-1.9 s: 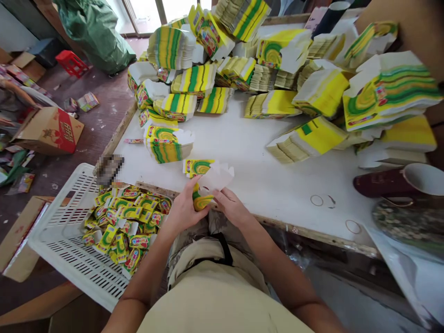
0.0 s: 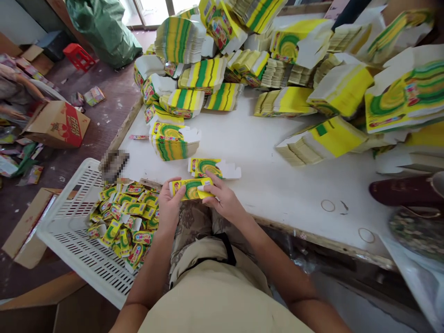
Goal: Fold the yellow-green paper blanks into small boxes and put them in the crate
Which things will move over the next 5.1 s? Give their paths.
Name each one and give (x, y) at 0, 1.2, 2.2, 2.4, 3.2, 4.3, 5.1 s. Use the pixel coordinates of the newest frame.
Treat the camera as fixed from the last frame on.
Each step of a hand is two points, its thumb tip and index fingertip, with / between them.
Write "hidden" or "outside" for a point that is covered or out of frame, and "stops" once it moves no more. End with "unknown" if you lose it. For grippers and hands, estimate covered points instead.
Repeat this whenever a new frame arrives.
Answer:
yellow-green paper box blank: (212, 167) (197, 179) (203, 190) (209, 186) (206, 195) (199, 189) (203, 190)
left hand: (186, 186)/(179, 179) (184, 201)/(180, 181) (177, 193)/(180, 166) (210, 209)/(200, 174) (211, 206)/(204, 182) (194, 187)/(186, 181) (197, 190)/(193, 183)
right hand: (201, 200)/(199, 191) (204, 190)/(211, 171) (216, 190)/(212, 192) (214, 199)/(207, 196) (209, 199)/(204, 180) (212, 198)/(206, 196) (211, 194)/(214, 172)

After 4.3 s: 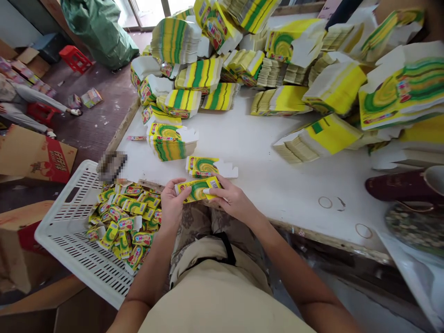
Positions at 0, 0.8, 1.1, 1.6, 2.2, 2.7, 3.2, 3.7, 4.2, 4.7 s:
left hand: (192, 187)/(184, 180) (195, 189)/(191, 183) (131, 207)/(126, 206) (166, 205)/(160, 199) (186, 195)/(186, 190) (237, 196)/(238, 193) (237, 195)/(237, 192) (236, 195)/(237, 191) (234, 196)/(236, 193) (231, 203)/(232, 203)
right hand: (210, 197)/(205, 195) (210, 193)/(212, 172) (221, 183)/(227, 162) (223, 180)/(230, 163) (243, 186)/(242, 180) (287, 205)/(284, 198) (309, 215)/(306, 206) (297, 232)/(302, 221) (287, 240)/(292, 227) (271, 233)/(277, 229)

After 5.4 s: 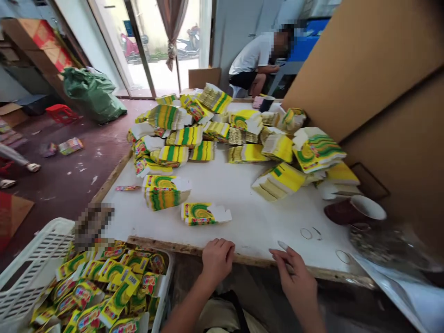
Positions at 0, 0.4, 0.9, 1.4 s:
right hand: (275, 256)/(277, 251) (294, 230)/(300, 220) (296, 231)/(304, 219) (285, 232)/(286, 225)

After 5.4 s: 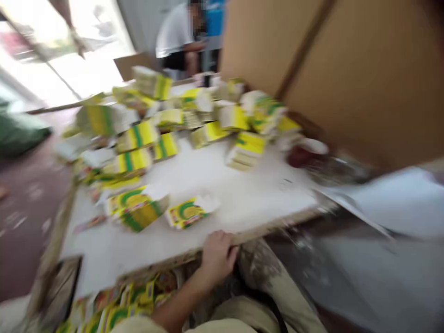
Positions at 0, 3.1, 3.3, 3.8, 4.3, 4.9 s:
left hand: (234, 246)/(233, 239) (161, 313)/(145, 315) (144, 308)/(124, 321) (157, 260)/(131, 270) (133, 290)/(126, 286) (176, 269)/(176, 274)

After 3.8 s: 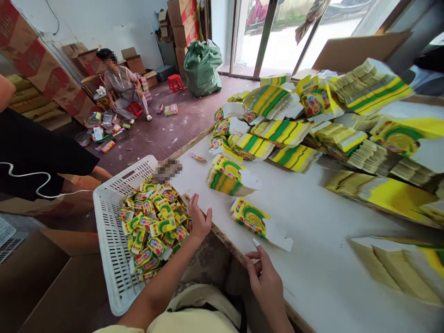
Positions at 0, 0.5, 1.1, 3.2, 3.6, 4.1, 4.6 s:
left hand: (210, 210)/(198, 197) (192, 205)/(190, 200) (214, 228)/(209, 229) unknown
right hand: (250, 260)/(253, 248) (239, 280)/(234, 275) (226, 290)/(221, 294) outside outside outside outside

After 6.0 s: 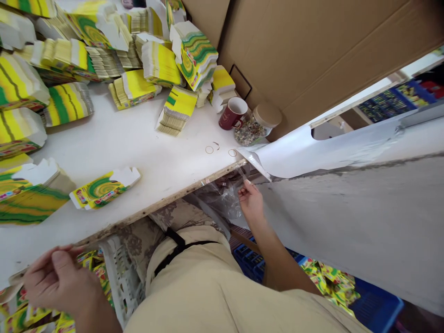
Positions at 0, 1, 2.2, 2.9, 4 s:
strip of clear tape: (242, 174) (191, 202) (193, 199) (194, 204) (193, 199)
right hand: (245, 179)/(249, 185) (198, 206)/(201, 209) (207, 198)/(201, 198) (200, 204)/(195, 190) (193, 203)/(194, 196)

